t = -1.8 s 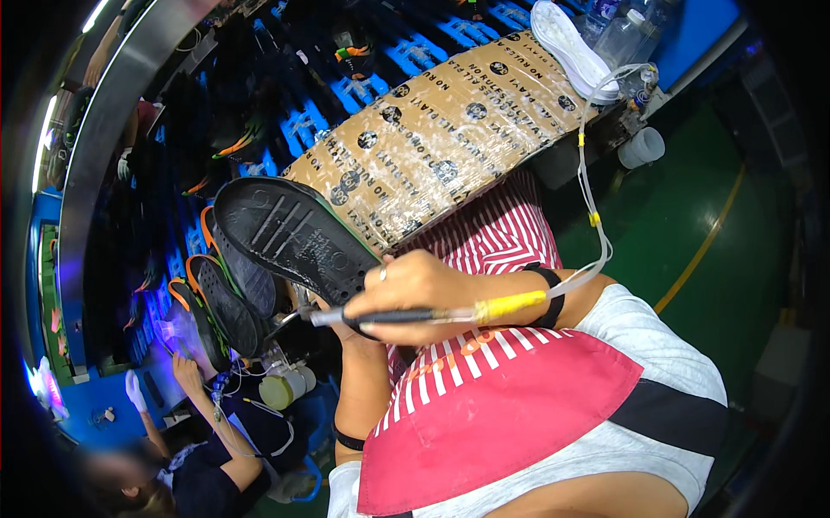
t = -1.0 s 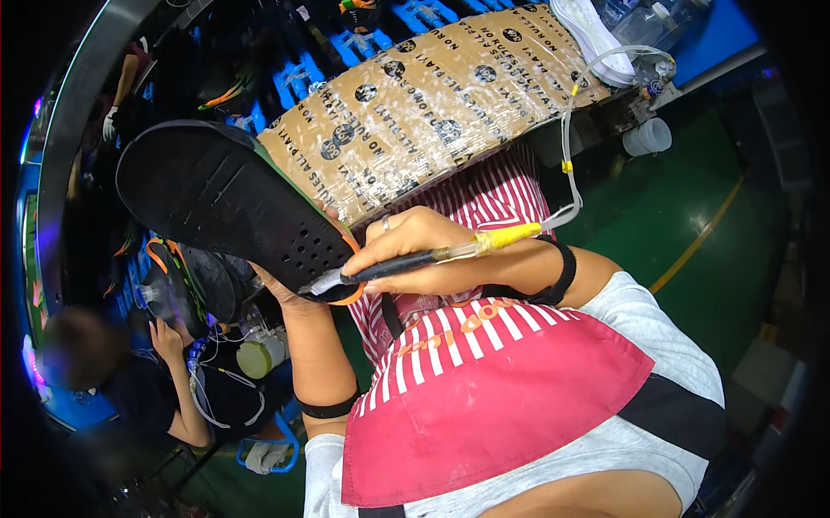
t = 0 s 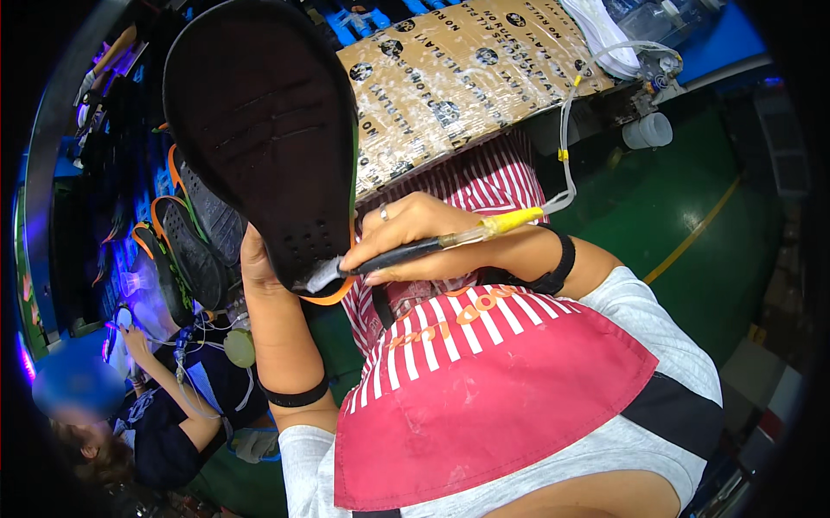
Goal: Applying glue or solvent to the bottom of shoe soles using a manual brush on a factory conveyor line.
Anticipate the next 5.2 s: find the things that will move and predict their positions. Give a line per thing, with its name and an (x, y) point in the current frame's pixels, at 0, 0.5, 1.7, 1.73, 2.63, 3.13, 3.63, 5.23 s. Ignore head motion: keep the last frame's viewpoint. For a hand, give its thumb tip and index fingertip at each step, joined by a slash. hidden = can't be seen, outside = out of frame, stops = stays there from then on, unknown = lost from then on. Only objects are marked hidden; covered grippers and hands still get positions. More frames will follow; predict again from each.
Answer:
glue brush with tube: (402, 254) (409, 268) (425, 266) (423, 267) (441, 159) (418, 134) (368, 166) (379, 253)
black sole with orange-green trim: (270, 149) (305, 152) (359, 186) (357, 187) (309, 191) (338, 182) (342, 192) (226, 192)
left hand: (250, 217)/(301, 179) (260, 212)/(303, 179) (311, 196)/(339, 205) (307, 195)/(336, 203) (263, 232)/(308, 184) (293, 225)/(354, 173) (311, 240)/(351, 198) (236, 258)/(260, 171)
right hand: (378, 284)/(350, 268) (387, 295)/(360, 288) (397, 290)/(372, 285) (398, 292)/(373, 287) (414, 174)/(399, 153) (368, 143)/(362, 125) (332, 168)/(324, 148) (351, 295)/(322, 279)

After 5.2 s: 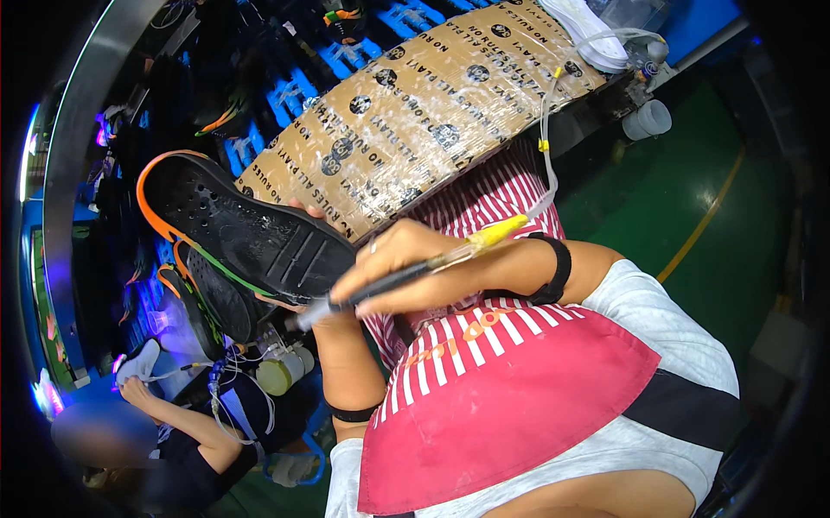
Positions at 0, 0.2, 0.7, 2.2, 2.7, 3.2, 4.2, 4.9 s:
glue brush with tube: (396, 280) (406, 292) (383, 309) (436, 304) (424, 303) (425, 303) (434, 200) (441, 159)
black sole with orange-green trim: (246, 233) (241, 239) (258, 217) (378, 206) (377, 239) (354, 240) (337, 216) (246, 229)
left hand: (263, 294)/(277, 211) (252, 303)/(270, 214) (267, 287)/(296, 203) (296, 227)/(328, 204) (311, 229)/(337, 229) (290, 244)/(320, 237) (279, 260)/(311, 222) (187, 326)/(144, 305)
right hand: (373, 321)/(344, 308) (380, 319)/(354, 307) (354, 308)/(334, 287) (418, 317)/(390, 321) (419, 306)/(394, 313) (415, 303)/(388, 306) (405, 213)/(394, 195) (423, 170)/(416, 153)

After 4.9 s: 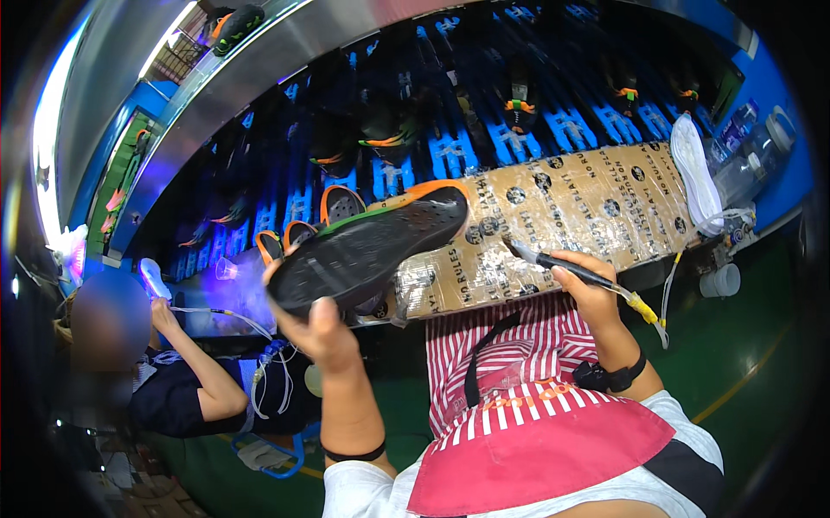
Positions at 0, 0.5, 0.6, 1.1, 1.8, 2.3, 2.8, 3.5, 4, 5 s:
glue brush with tube: (571, 269) (556, 257) (558, 261) (565, 245) (564, 235) (576, 234) (606, 188) (647, 177) (656, 166) (622, 227)
black sole with orange-green trim: (370, 246) (109, 142) (157, 107) stops
black shoe upper with white bottom: (519, 98) (519, 98) (519, 98) (519, 98) (519, 98) (519, 98) (519, 98) (495, 110) (477, 163) (472, 224)
left hand: (323, 302)/(278, 260) (93, 179)/(89, 188) (117, 153)/(109, 160) (250, 306)/(242, 262) (424, 310)/(420, 291) (406, 177)/(389, 160) (476, 103)/(450, 94) (476, 91)/(475, 91) (443, 191)/(458, 182) (443, 264)/(464, 249)
right hand: (555, 273)/(553, 257) (541, 263)/(538, 246) (543, 265)/(541, 248) (579, 237)/(556, 233) (578, 227)/(555, 225) (589, 226)/(569, 222) (617, 186)/(600, 184) (659, 177)/(645, 173) (659, 167)/(644, 154) (624, 222)/(604, 222)

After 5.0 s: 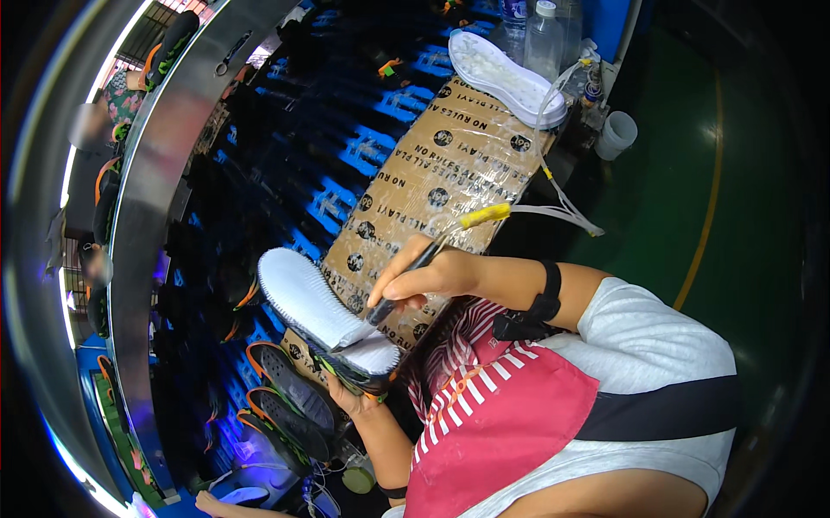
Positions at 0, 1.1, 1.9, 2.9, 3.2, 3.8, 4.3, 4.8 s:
glue brush with tube: (396, 294) (480, 169) (451, 187) stops
black shoe upper with white bottom: (327, 321) (304, 184) stops
left hand: (327, 366)/(336, 340) (296, 178)/(268, 167) (357, 324)/(341, 307) (426, 372)/(429, 373) stops
right hand: (391, 294)/(377, 304) (485, 157)/(473, 162) (447, 176)/(435, 184) (459, 177)/(448, 179) (458, 177)/(447, 179) (460, 172)/(449, 172) stops

